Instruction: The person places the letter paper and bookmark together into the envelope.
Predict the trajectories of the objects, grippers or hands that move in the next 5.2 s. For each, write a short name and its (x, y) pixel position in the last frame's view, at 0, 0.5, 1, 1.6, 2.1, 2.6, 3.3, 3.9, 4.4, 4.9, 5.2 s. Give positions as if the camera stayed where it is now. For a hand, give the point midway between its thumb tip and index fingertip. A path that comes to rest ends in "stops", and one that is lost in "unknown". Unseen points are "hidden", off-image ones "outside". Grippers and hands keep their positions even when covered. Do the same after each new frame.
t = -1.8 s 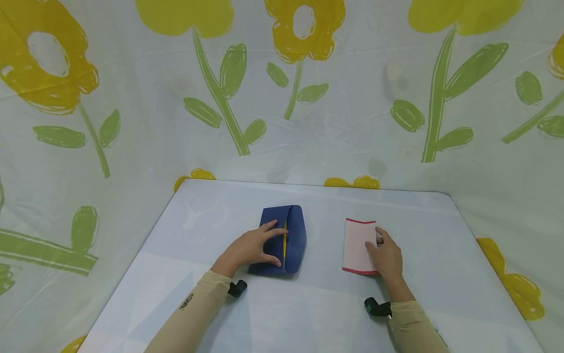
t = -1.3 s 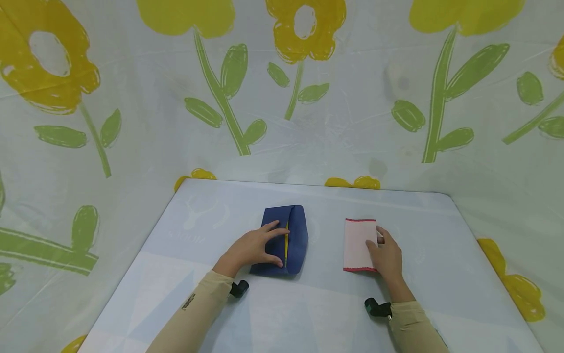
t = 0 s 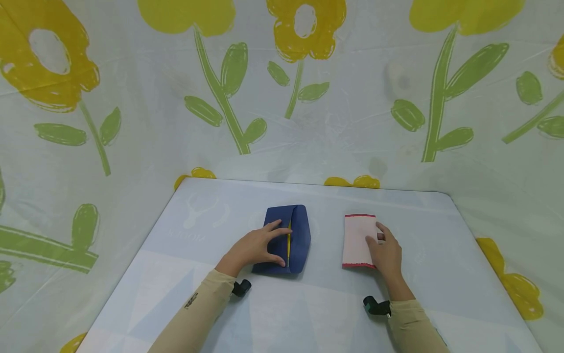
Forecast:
folded pink letter paper with red edges: (359, 240) (357, 239) (353, 237) (348, 236) (345, 235) (341, 233) (334, 232) (328, 230) (322, 233) (316, 234) (314, 235)
right hand: (374, 231) (372, 229) (367, 226) (362, 224) (358, 223) (354, 221) (347, 219) (340, 217) (332, 219) (326, 221) (324, 222)

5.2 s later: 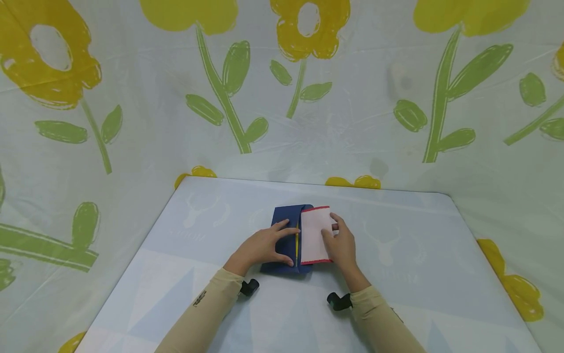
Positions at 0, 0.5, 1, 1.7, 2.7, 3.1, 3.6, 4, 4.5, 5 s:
folded pink letter paper with red edges: (316, 235) (312, 236) (309, 237) (308, 238) (305, 240) (304, 240) stops
right hand: (326, 222) (322, 223) (318, 224) (319, 224) (310, 229) (310, 230) (308, 229) (307, 230) stops

